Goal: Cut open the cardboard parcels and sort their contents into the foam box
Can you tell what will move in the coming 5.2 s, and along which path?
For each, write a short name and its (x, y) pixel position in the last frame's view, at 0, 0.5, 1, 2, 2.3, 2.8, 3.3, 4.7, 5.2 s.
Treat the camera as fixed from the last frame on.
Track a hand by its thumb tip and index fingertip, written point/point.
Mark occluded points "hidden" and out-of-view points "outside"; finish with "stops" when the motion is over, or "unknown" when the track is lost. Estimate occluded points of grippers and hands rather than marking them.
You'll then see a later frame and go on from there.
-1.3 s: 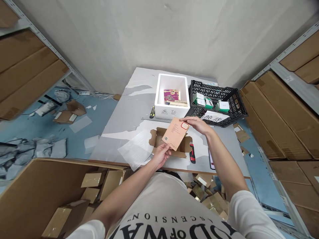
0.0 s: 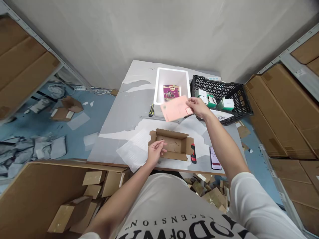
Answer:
pink booklet: (176, 109) (174, 100) (180, 101) stops
small brown cardboard parcel: (172, 145) (172, 145) (172, 145) (172, 137) (175, 136) (175, 149) (173, 147) hidden hidden
red and black utility knife: (193, 153) (193, 153) (193, 153) (193, 153) (193, 153) (193, 153) (193, 153) (166, 145) (172, 146)
translucent white wrapping sheet: (134, 151) (134, 151) (134, 151) (143, 149) (150, 161) (152, 162) (152, 151) hidden hidden
left hand: (164, 143)/(164, 142) (146, 145)/(146, 145) (145, 153)/(143, 149) (155, 153)/(155, 143) (156, 152)/(153, 139) (154, 153)/(155, 143) (160, 152)/(158, 148) unknown
right hand: (185, 104)/(186, 104) (183, 97)/(184, 96) (187, 103)/(188, 105) (178, 158)/(180, 150) (182, 157)/(185, 147) (192, 147)/(188, 147) (187, 145)/(185, 147) (171, 148)/(164, 143) (177, 149)/(167, 145)

